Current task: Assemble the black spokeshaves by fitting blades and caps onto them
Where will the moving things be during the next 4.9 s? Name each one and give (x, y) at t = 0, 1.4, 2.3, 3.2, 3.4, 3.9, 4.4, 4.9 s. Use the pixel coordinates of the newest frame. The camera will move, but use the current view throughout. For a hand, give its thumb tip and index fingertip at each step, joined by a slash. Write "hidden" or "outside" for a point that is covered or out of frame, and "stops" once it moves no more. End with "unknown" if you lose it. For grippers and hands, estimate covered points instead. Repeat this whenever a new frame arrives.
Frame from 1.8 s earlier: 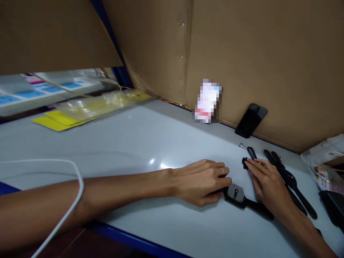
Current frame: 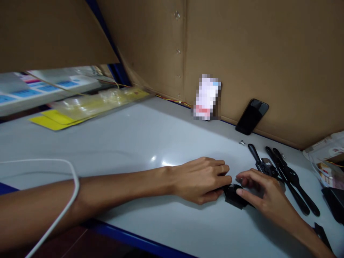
silver thumb screw: hidden hidden (274, 171) (239, 183) (238, 185) (236, 185) (239, 191) (234, 189)
left hand: (219, 191)/(219, 188) (220, 190)/(219, 188) (219, 189)/(218, 188) (220, 189)/(219, 189) (220, 190)/(219, 190) (222, 192)/(231, 186) (222, 194)/(232, 189) (222, 195)/(231, 190)
right hand: (238, 187)/(237, 184) (241, 186)/(241, 188) (276, 169)/(275, 172) (243, 182)/(243, 189) (242, 183)/(242, 192) (238, 184)/(238, 193) (243, 185)/(246, 199) (243, 191)/(234, 193)

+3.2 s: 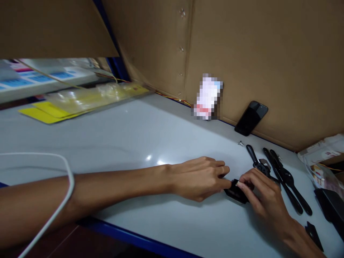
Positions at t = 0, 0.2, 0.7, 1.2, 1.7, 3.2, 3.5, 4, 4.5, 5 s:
black spokeshave cap: (235, 189) (235, 189) (235, 189) (235, 195) (235, 197) (235, 194) stops
silver thumb screw: (238, 183) (237, 185) (234, 186) (237, 191) (233, 189) (239, 190) stops
left hand: (219, 189)/(218, 189) (219, 190)/(217, 189) (221, 192)/(229, 186) (221, 194)/(231, 189) (221, 195)/(230, 190) (221, 195)/(231, 188) (220, 195)/(230, 188) (220, 192)/(231, 187) (219, 192)/(235, 186) (219, 193)/(229, 188)
right hand: (242, 182)/(242, 190) (241, 184)/(240, 192) (236, 185)/(236, 193) (242, 186)/(244, 198) (242, 191)/(232, 193) (241, 191)/(243, 205) (241, 191)/(242, 205) (246, 184)/(249, 198) (245, 185)/(244, 200) (243, 190)/(244, 207)

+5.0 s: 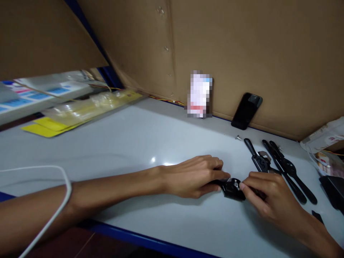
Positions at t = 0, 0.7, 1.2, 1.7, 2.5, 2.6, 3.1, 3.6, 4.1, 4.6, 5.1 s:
black spokeshave body: (234, 191) (234, 191) (234, 191) (233, 189) (232, 184) (231, 183) (231, 184) (231, 184) (232, 184) (231, 185) (229, 189)
black spokeshave cap: (233, 187) (234, 187) (234, 187) (232, 186) (232, 181) (231, 180) (231, 180) (231, 180) (232, 180) (231, 181) (228, 186)
silver thumb screw: (236, 184) (236, 184) (235, 183) (234, 180) (233, 178) (232, 177) (232, 177) (232, 178) (233, 177) (234, 178) (217, 167)
left hand: (218, 188)/(227, 182) (219, 187)/(221, 185) (218, 188)/(223, 182) (218, 186)/(223, 181) (217, 181)/(226, 175) (217, 179)/(228, 173) (216, 180)/(227, 175) (212, 180)/(214, 181) (210, 178)/(214, 184) (216, 180)/(219, 179) (219, 187)/(221, 188)
right hand: (241, 184)/(243, 200) (242, 180)/(243, 195) (241, 182)/(242, 195) (241, 182)/(235, 184) (248, 184)/(239, 176) (248, 188)/(237, 173) (245, 187)/(235, 181) (246, 188)/(235, 180) (245, 188)/(235, 181) (242, 183)/(238, 180) (237, 179)/(236, 191)

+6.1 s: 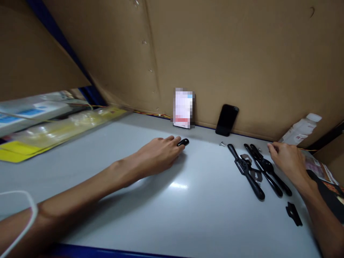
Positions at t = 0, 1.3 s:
black spokeshave body: (171, 152) (130, 149)
black spokeshave body: (242, 166) (219, 185)
left hand: (171, 153)/(177, 153) (206, 187)/(214, 177)
right hand: (270, 146)/(271, 151) (230, 171)/(227, 164)

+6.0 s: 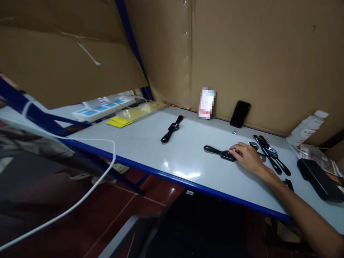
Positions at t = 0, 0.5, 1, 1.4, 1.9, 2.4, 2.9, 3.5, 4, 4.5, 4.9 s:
black spokeshave body: (227, 155) (230, 155) (227, 156) (226, 158) (227, 161) (226, 165) stops
slotted steel blade: (253, 145) (253, 145) (253, 145) (253, 145) (253, 145) (253, 145) (252, 147) (232, 150) (225, 158) stops
black spokeshave cap: hidden hidden (255, 148) (255, 148) (252, 150) (242, 154) stops
right hand: (229, 152)/(230, 150) (232, 152)/(229, 152) (251, 136)/(252, 134) (261, 146)/(263, 143) (253, 153)/(253, 150) (245, 147)/(248, 150) (251, 148)/(254, 148) (234, 148)/(237, 149) (228, 157)/(228, 160) (228, 158)/(229, 161) (246, 144)/(245, 147)

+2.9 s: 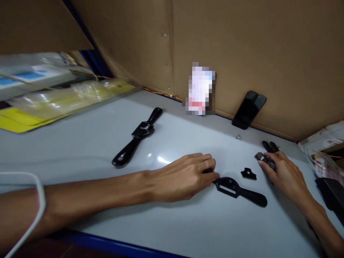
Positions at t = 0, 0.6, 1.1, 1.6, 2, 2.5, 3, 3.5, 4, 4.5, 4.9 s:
slotted steel blade: (262, 158) (241, 173) (230, 184) (230, 186) (230, 187) (230, 187) hidden hidden hidden hidden hidden
black spokeshave cap: (248, 173) (248, 173) (248, 173) (248, 173) (248, 173) (249, 174) (230, 187) stops
silver thumb screw: (280, 149) (280, 149) (280, 149) (280, 149) (280, 149) (280, 149) (280, 149) (280, 149) (280, 148) (287, 150) (246, 175)
left hand: (212, 177)/(217, 178) (213, 178)/(215, 180) (211, 178)/(215, 181) (210, 178)/(214, 182) (210, 180)/(214, 182) (214, 182)/(215, 182) (214, 183)/(214, 183) (213, 181)/(218, 182) (213, 182)/(220, 180) (203, 179)/(229, 182) (206, 181)/(227, 182)
right hand: (262, 161)/(263, 158) (245, 171)/(248, 170) (234, 182)/(234, 185) (235, 184)/(236, 188) (261, 162)/(258, 164) (246, 175)/(251, 177) (234, 184)/(232, 188) (248, 169)/(244, 175) (278, 149)/(280, 148) (287, 144)/(287, 148) (245, 175)/(238, 172)

